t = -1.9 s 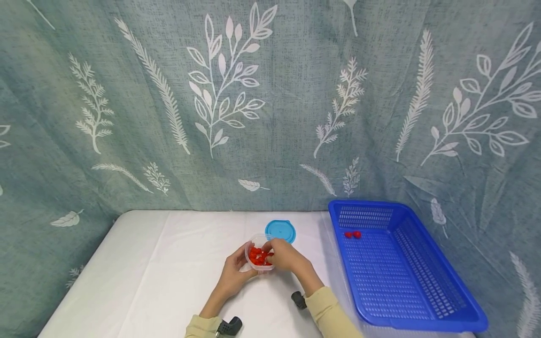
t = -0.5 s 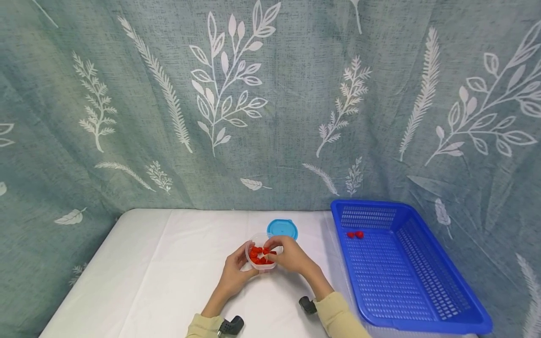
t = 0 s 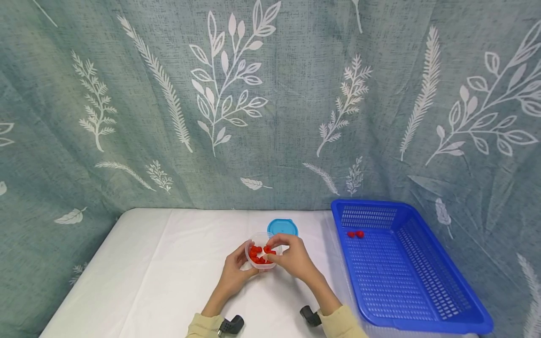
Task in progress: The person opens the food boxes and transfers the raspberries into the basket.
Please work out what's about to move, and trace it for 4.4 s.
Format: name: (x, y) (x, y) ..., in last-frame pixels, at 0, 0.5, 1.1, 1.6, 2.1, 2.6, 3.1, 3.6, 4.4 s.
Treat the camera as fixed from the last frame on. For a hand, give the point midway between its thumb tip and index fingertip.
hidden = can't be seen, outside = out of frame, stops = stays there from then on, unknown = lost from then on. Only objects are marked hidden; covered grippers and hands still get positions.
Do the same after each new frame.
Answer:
red raspberry: (268, 250) (276, 248) (322, 219) (365, 196) (371, 216) (368, 229) (368, 232) stops
right hand: (273, 249) (281, 247) (327, 219) (368, 196) (373, 215) (370, 227) (371, 232) (376, 212) (305, 223)

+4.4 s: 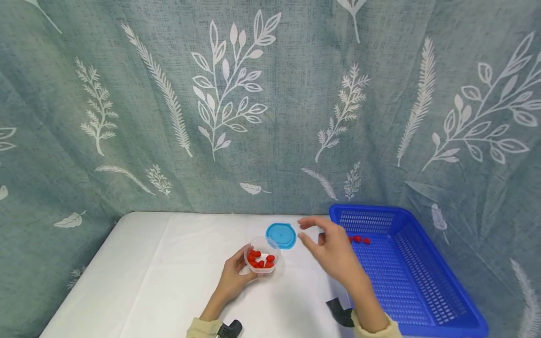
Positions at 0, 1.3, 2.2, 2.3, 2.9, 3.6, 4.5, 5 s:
red raspberry: hidden hidden hidden hidden hidden (265, 255) (280, 246) (341, 218)
right hand: (304, 228) (268, 259) (267, 260) (267, 259) (267, 256) (269, 254) (284, 246) (341, 219)

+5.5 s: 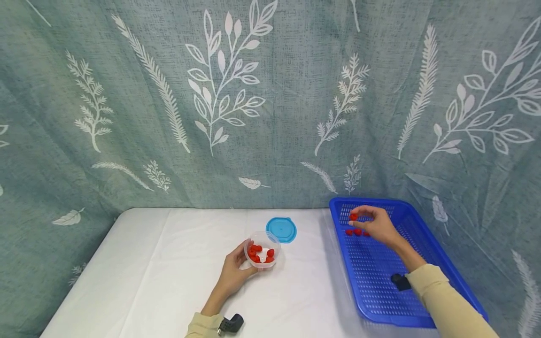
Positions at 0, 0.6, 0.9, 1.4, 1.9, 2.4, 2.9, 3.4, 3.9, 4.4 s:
red raspberry: (353, 217) (350, 238) stops
right hand: (354, 216) (352, 238) (351, 240) (350, 238) (344, 200) (308, 217) (276, 251) (270, 249) (265, 252) (266, 253)

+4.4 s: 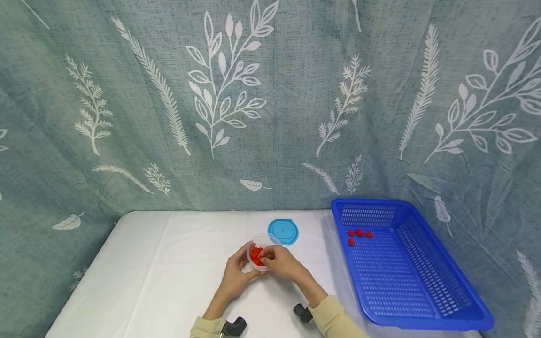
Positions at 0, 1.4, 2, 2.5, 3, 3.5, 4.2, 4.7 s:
red raspberry: hidden (269, 253) (268, 256) (285, 257) (342, 211) (363, 224) (367, 243) (366, 247)
right hand: (268, 256) (273, 251) (271, 253) (288, 255) (344, 213) (363, 223) (367, 243) (368, 243)

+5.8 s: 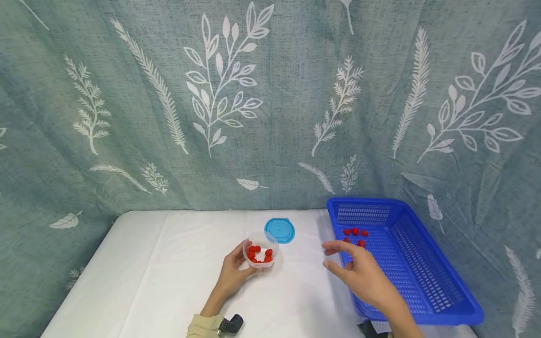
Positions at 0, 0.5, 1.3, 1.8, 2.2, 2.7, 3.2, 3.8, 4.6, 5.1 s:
right hand: (325, 252) (288, 260) (268, 248) (263, 250) (262, 251) (262, 251) (262, 255) (262, 256) (264, 249) (266, 248)

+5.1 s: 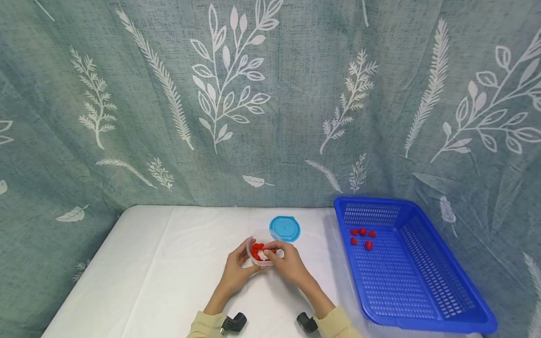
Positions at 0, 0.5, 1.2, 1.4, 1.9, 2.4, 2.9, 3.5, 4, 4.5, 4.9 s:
red raspberry: hidden (271, 256) (309, 247) (328, 230) (372, 202) (378, 219) (381, 230) stops
right hand: (271, 247) (274, 253) (311, 245) (330, 229) (371, 202) (379, 218) (382, 229) (382, 229) (375, 179) (336, 177) (297, 207)

